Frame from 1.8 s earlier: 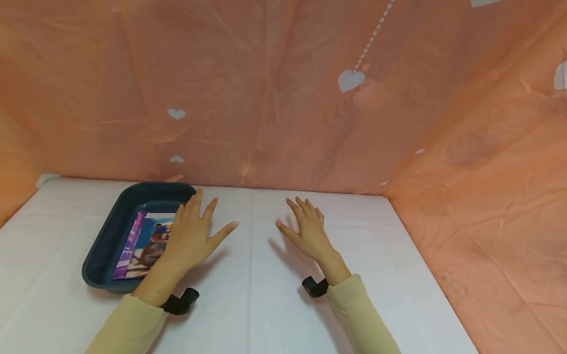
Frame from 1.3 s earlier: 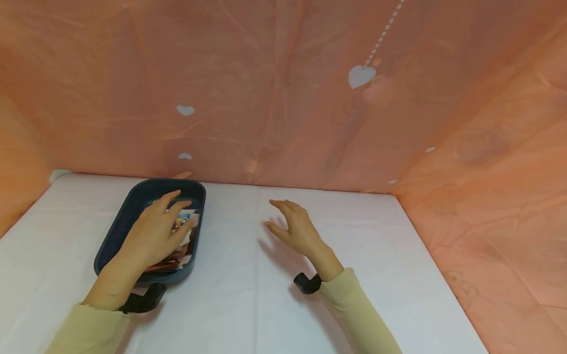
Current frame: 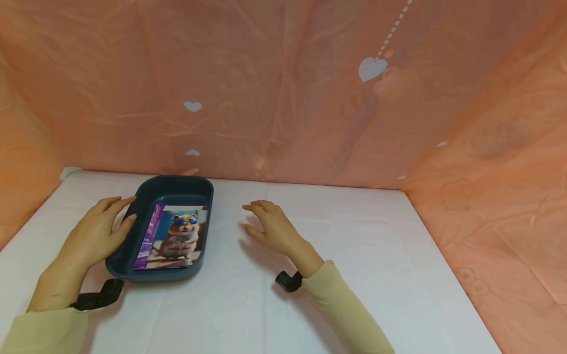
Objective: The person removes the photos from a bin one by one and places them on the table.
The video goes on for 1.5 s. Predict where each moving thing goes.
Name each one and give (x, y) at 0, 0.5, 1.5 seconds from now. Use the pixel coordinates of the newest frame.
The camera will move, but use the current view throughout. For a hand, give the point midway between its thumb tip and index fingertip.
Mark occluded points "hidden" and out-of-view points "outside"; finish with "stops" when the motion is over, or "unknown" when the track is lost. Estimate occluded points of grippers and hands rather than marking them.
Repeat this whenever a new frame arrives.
right hand: (240, 217) (226, 215) (172, 195)

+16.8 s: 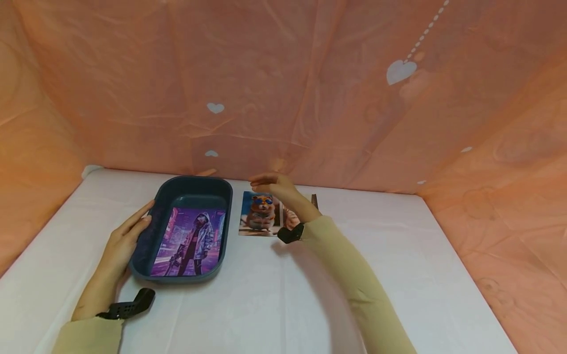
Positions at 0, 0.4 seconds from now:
right hand: (248, 184) (226, 185)

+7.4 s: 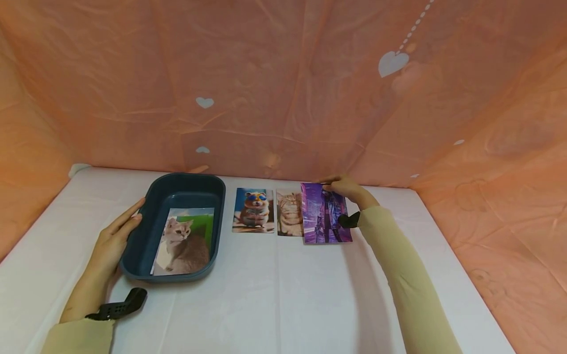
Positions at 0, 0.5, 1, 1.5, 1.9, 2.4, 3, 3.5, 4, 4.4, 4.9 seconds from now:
purple cyberpunk figure photo: (325, 212) (337, 213) stops
right hand: (317, 185) (329, 185) (334, 188) (331, 189) (331, 190) (332, 187) (304, 190) (286, 192) (263, 193) (239, 191) (213, 186)

